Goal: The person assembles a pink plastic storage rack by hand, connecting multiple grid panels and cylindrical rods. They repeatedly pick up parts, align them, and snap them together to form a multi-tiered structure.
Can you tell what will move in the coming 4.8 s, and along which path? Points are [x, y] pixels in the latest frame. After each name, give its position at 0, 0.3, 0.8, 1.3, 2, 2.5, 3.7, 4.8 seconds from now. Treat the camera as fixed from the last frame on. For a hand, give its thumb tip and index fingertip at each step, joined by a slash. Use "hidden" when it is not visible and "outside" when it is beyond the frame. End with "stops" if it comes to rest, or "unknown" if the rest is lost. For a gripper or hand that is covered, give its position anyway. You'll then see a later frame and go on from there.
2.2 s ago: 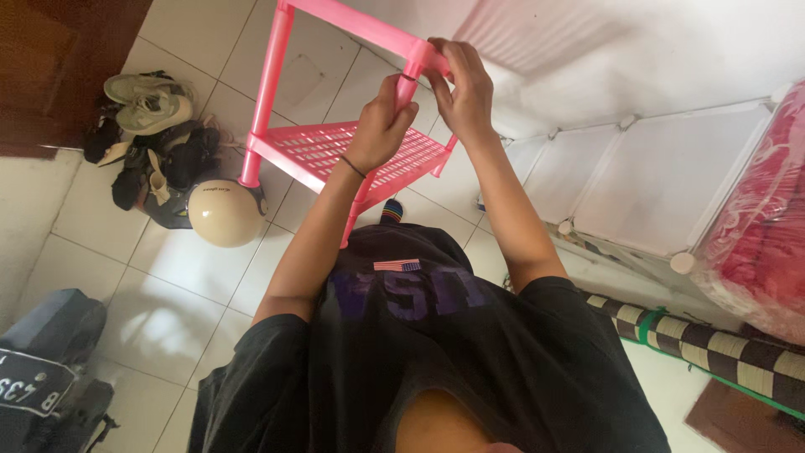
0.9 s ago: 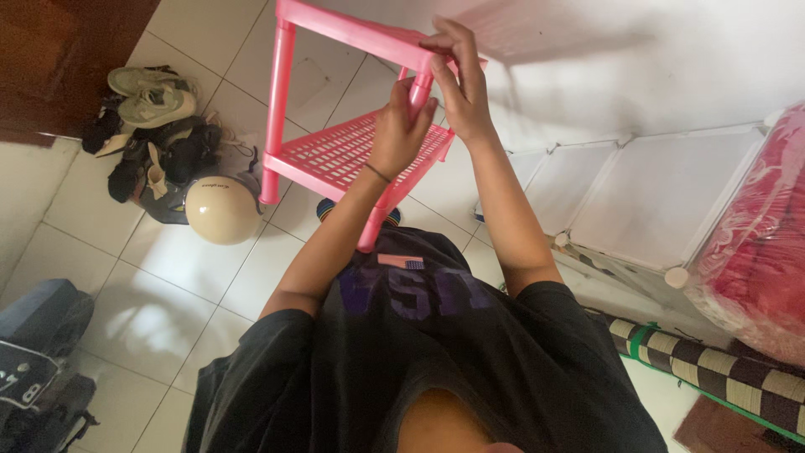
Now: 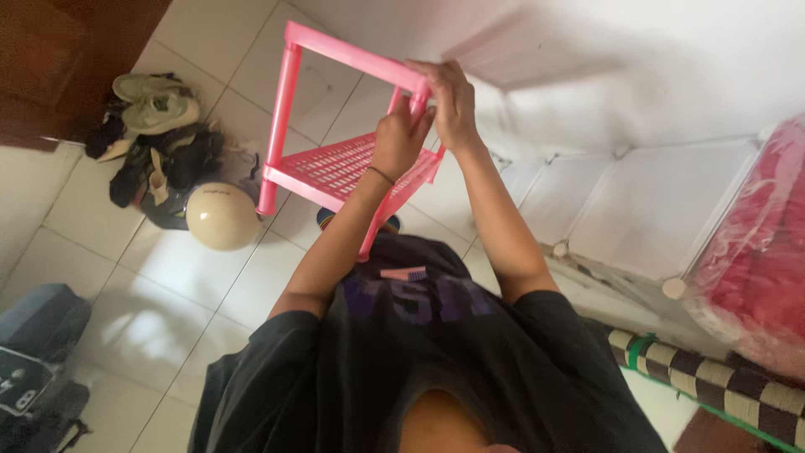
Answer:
pink plastic two-tier rack: [352, 126] [370, 115] [450, 100] [458, 117] [423, 128] [406, 143] [402, 130] [409, 126]
left hand: [432, 111]/[417, 106] [427, 121]/[409, 114] [391, 146]/[377, 166] [375, 166]/[373, 177] [358, 164]/[361, 172] [356, 182]/[351, 181] [364, 189]/[348, 202] [362, 186]/[340, 197]
right hand: [437, 74]/[412, 64] [438, 93]/[419, 79] [419, 179]/[429, 149] [432, 196]/[440, 182] [401, 186]/[410, 183] [384, 200]/[388, 194] [379, 122]/[381, 132] [376, 122]/[379, 124]

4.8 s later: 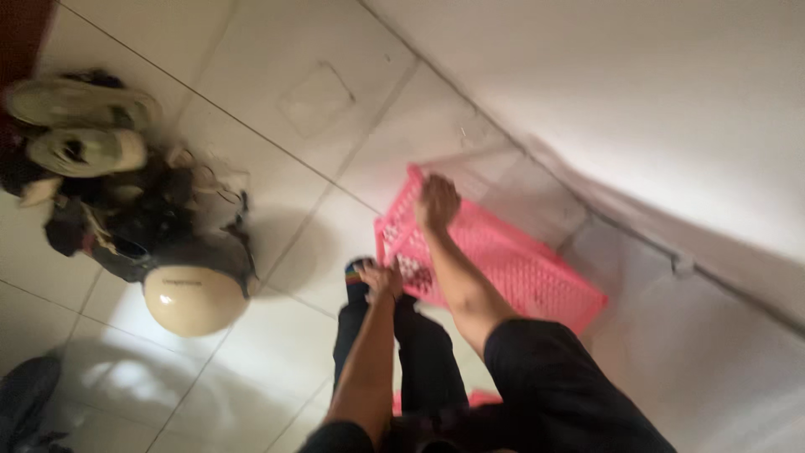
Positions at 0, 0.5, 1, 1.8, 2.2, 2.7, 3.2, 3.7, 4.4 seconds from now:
pink plastic two-tier rack: [491, 258] [504, 277] [505, 283] [503, 268] [494, 266] stops
left hand: [393, 252]/[361, 259] [405, 259]/[368, 240] [461, 297]/[438, 246] [453, 282]/[439, 229] [429, 264]/[429, 217] [395, 351]/[409, 315] [426, 366]/[437, 340] [428, 406]/[438, 385] [481, 429]/[487, 410]
right hand: [424, 176]/[428, 174] [513, 268]/[537, 269] [548, 349]/[533, 354] [535, 340]/[515, 336] [511, 345]/[499, 342] [402, 417]/[396, 411] [410, 424]/[405, 416] [421, 440]/[417, 434] outside

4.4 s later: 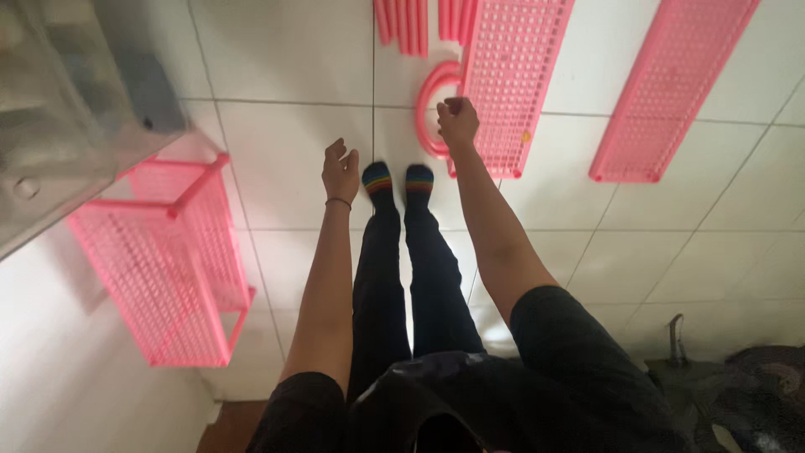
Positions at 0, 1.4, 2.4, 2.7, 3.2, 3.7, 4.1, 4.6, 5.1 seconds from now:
pink plastic rod: hidden [437, 134] [215, 318] [158, 339] [94, 294] [85, 293] [52, 308] [76, 289] [97, 273]
left hand: [354, 151]/[341, 140] [439, 133]/[421, 118] [258, 305]/[237, 289] [222, 307]/[209, 301] [153, 280]/[153, 274] [149, 275]/[147, 268] [82, 300]/[87, 289] [132, 273]/[121, 270] [195, 313]/[196, 308]
right hand: [440, 105]/[447, 103] [451, 166]/[452, 155] [241, 323]/[240, 309] [196, 325]/[196, 312] [121, 297]/[109, 291] [109, 297]/[94, 294] [79, 295]/[79, 285] [92, 288]/[82, 282] [126, 263]/[125, 257]

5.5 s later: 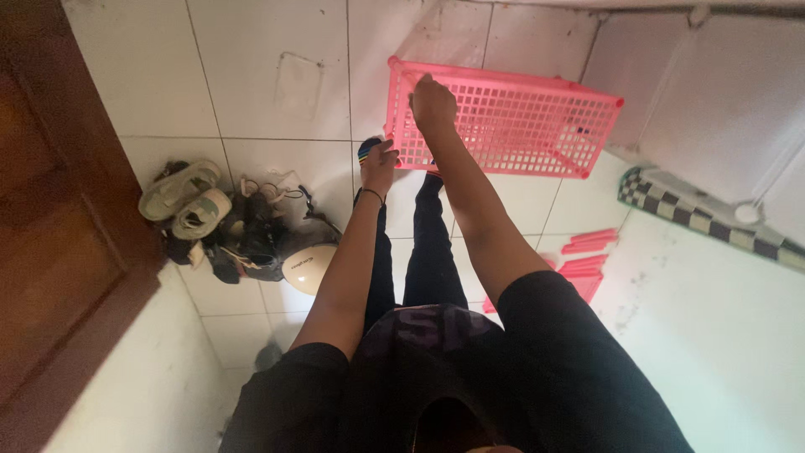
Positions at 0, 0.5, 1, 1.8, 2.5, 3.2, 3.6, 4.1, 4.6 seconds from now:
pink plastic rod: hidden hidden hidden hidden hidden [554, 249] [570, 267] [573, 284] [571, 275]
left hand: [391, 156]/[389, 145] [417, 173]/[416, 163] [483, 262]/[484, 251] [548, 299]/[546, 290] [558, 258]/[556, 253] [546, 248]/[546, 244] [560, 272]/[554, 260] [557, 272]/[543, 259] [540, 257]/[527, 243]
right hand: [411, 98]/[426, 80] [456, 187]/[459, 189] [505, 285]/[499, 283] [540, 318]/[535, 316] [553, 257]/[551, 260] [539, 245]/[534, 249] [543, 275]/[537, 275] [560, 311]/[557, 304] [554, 281]/[558, 277]

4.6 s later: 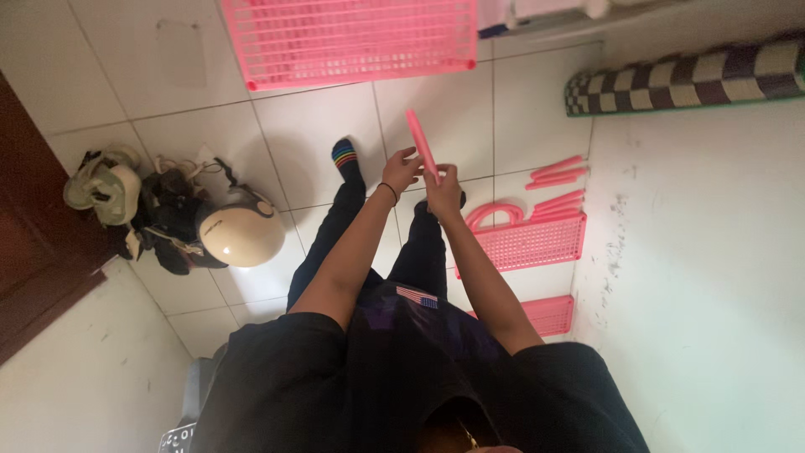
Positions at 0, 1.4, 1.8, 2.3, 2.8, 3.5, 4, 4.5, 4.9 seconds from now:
pink plastic rod: [423, 147] outside outside outside outside stops
left hand: [422, 156]/[414, 150] [451, 33]/[448, 33] [446, 33]/[443, 34] [441, 53]/[439, 52] [422, 64]/[423, 60] [431, 174]/[430, 169] [491, 203]/[487, 197] [502, 190]/[499, 186] [502, 173]/[498, 170]
right hand: [427, 171]/[437, 170] outside outside outside outside [454, 202]/[453, 210] [502, 235]/[497, 239] [517, 199]/[513, 202] [511, 180]/[509, 187]

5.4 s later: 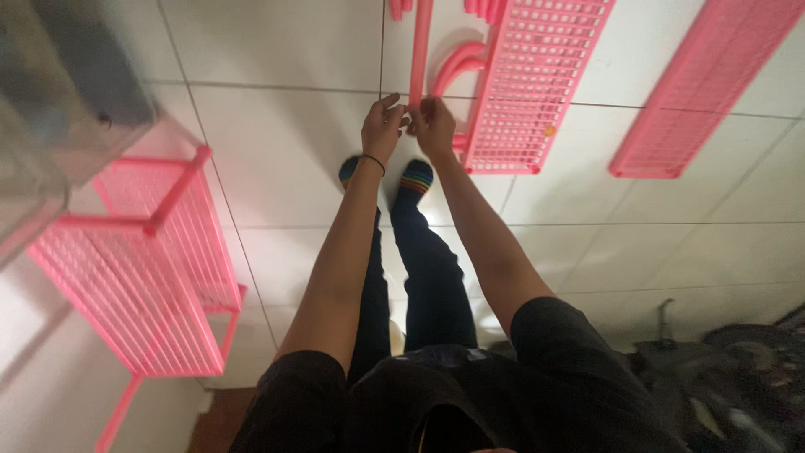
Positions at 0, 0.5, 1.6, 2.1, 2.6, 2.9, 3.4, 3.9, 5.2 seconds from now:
pink plastic rod: [420, 60] [331, 221] [140, 281] [126, 264] [120, 246] [129, 248] [105, 283] stops
left hand: [399, 108]/[395, 97] [349, 243]/[328, 224] [211, 277]/[187, 261] [194, 269]/[162, 254] [213, 274]/[185, 255] [211, 284]/[187, 265] [244, 283]/[237, 266] [374, 246]/[369, 227] [373, 92]/[371, 85]
right hand: [411, 107]/[417, 107] [376, 261]/[374, 239] [178, 295]/[160, 281] [158, 260]/[160, 242] [153, 246]/[162, 231] [153, 241]/[160, 225] [187, 288]/[194, 262] [406, 239]/[422, 231] [391, 40]/[406, 38]

